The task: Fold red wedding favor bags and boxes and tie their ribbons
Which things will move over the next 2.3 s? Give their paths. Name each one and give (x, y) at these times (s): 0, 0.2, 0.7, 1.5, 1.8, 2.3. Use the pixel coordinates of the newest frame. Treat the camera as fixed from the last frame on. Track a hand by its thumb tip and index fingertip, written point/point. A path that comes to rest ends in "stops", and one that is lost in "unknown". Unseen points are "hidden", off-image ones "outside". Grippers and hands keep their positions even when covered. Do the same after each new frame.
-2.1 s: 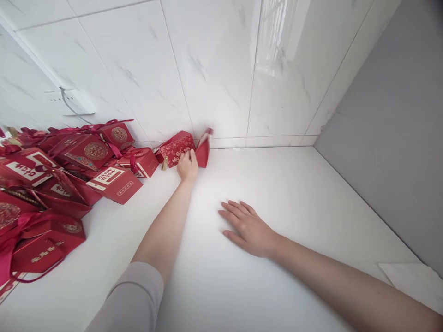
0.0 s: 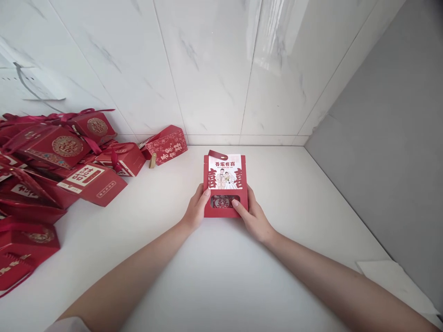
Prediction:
red favor bag with white couple illustration and strap: (225, 186) (225, 187) (225, 185) (223, 186) (220, 186) (213, 182)
left hand: (210, 188)/(215, 179) (210, 189)/(215, 180) (209, 186)/(215, 179) (207, 188)/(212, 183) (204, 187)/(209, 185) (195, 181)/(202, 179)
right hand: (233, 199)/(239, 179) (233, 200)/(239, 180) (235, 197)/(240, 178) (233, 199)/(237, 181) (230, 196)/(233, 183) (228, 191)/(227, 179)

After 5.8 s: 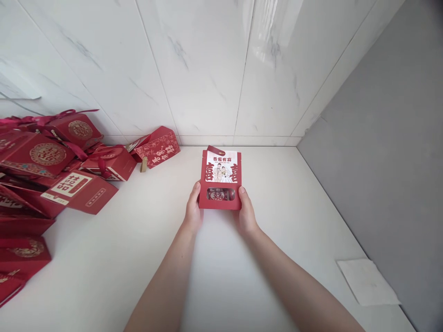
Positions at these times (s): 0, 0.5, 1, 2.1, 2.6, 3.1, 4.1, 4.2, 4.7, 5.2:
red favor bag with white couple illustration and strap: (221, 180) (220, 179) (221, 178) (225, 178) (233, 182) (225, 179) (224, 181) (221, 181) (223, 175) (224, 177)
left hand: (199, 180)/(211, 178) (199, 180)/(210, 176) (199, 180)/(210, 177) (204, 180)/(208, 172) (217, 200)/(222, 178) (214, 190)/(218, 173) (200, 181)/(206, 177) (196, 180)/(202, 175) (203, 183)/(214, 178) (202, 181)/(215, 178)

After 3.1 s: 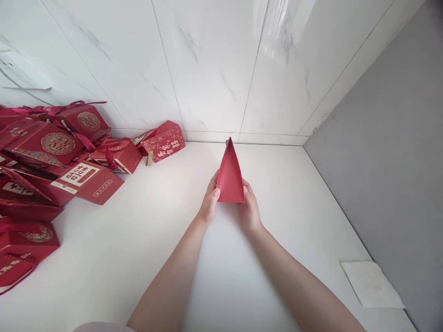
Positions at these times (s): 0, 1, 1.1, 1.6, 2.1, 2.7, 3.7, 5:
red favor bag with white couple illustration and strap: (230, 175) (229, 177) (226, 177) (228, 171) (229, 173) (223, 176) (216, 169) (227, 179)
left hand: (219, 185)/(223, 169) (205, 176)/(210, 172) (201, 175)/(207, 170) (208, 177)/(219, 174) (207, 176)/(220, 174) (217, 191)/(223, 182) (209, 178)/(207, 170) (204, 174)/(223, 178)
right hand: (244, 185)/(236, 176) (246, 183)/(236, 171) (243, 184)/(233, 173) (254, 178)/(238, 174) (246, 183)/(240, 182) (259, 185)/(244, 175) (251, 184)/(257, 172) (255, 179)/(233, 178)

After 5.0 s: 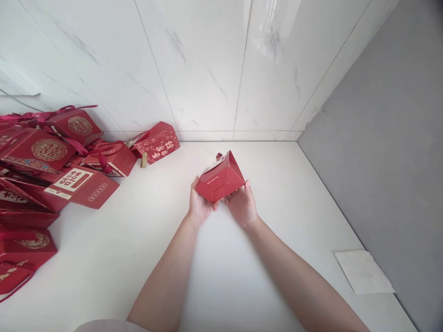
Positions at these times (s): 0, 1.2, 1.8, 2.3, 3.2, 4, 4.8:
left hand: (198, 174)/(217, 177) (217, 191)/(212, 167) (217, 187)/(212, 167) (217, 187)/(212, 167) (218, 187)/(211, 167) (217, 187)/(211, 166) (206, 183)/(219, 174)
right hand: (248, 177)/(227, 176) (224, 189)/(224, 170) (227, 185)/(224, 170) (227, 185)/(225, 170) (227, 185)/(223, 172) (227, 186)/(223, 171) (242, 178)/(233, 173)

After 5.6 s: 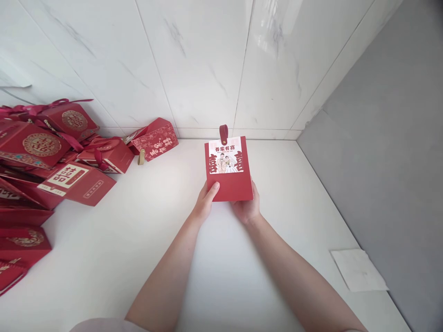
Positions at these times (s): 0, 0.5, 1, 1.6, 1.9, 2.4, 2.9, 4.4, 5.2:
red favor bag with white couple illustration and strap: (228, 170) (215, 166) (217, 166) (217, 166) (217, 166) (217, 166) (217, 166) (217, 166) (226, 181)
left hand: (217, 181)/(221, 173) (200, 174)/(207, 174) (202, 173)/(208, 174) (201, 173)/(208, 175) (201, 173)/(208, 174) (201, 173)/(207, 175) (201, 173)/(208, 175) (202, 173)/(208, 174) (202, 179)/(213, 176)
right hand: (247, 174)/(236, 170) (238, 178)/(231, 170) (234, 179)/(230, 171) (234, 179)/(230, 171) (234, 178)/(230, 171) (234, 179)/(230, 172) (233, 178)/(229, 172) (233, 178)/(230, 171) (251, 174)/(236, 174)

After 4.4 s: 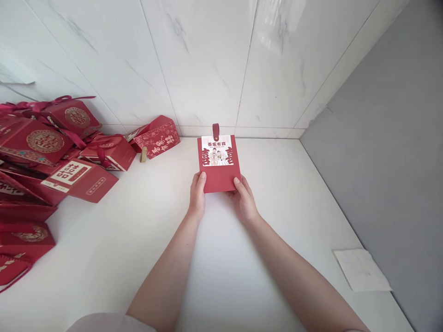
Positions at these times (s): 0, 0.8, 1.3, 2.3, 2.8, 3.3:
red favor bag with white couple illustration and strap: (219, 163) (228, 179) (228, 180) (221, 182) (247, 195) (215, 167)
left hand: (203, 170)/(209, 172) (203, 176)/(215, 174) (205, 178)/(216, 175) (195, 182)/(203, 164) (234, 207)/(216, 170) (200, 173)/(213, 173)
right hand: (235, 176)/(231, 168) (252, 172)/(237, 172) (249, 173)/(238, 173) (236, 178)/(236, 171) (253, 173)/(238, 174) (249, 172)/(233, 173)

